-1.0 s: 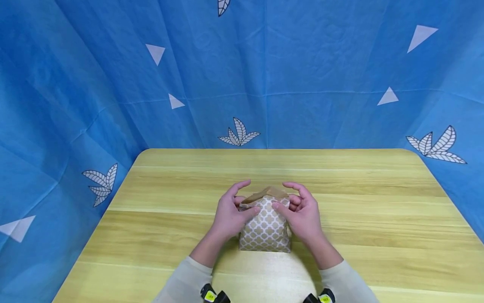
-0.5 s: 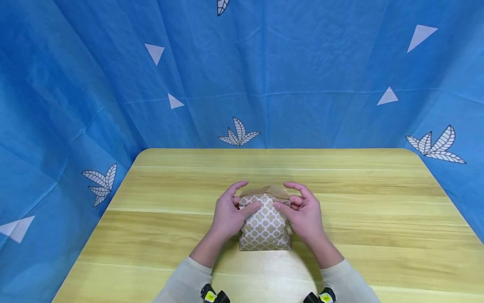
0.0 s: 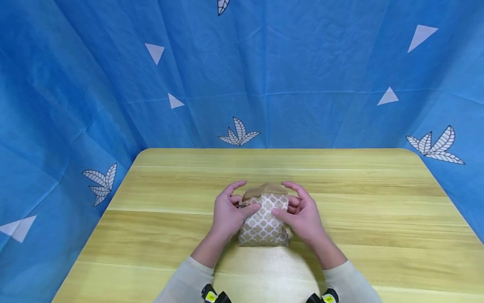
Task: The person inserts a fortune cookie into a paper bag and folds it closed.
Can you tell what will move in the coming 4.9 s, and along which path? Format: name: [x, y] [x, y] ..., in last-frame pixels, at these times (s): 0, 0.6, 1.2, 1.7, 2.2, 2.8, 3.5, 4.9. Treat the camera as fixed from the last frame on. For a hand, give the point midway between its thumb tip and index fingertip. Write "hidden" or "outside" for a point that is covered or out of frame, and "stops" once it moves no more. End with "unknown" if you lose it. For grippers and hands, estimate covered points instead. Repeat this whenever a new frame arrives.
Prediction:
patterned paper bag: [264, 218] [267, 222] [267, 228] [266, 230] [267, 235] [267, 235] [262, 232] [265, 229]
left hand: [254, 192] [260, 197] [260, 194] [261, 198] [262, 204] [262, 198] [251, 194] [252, 191]

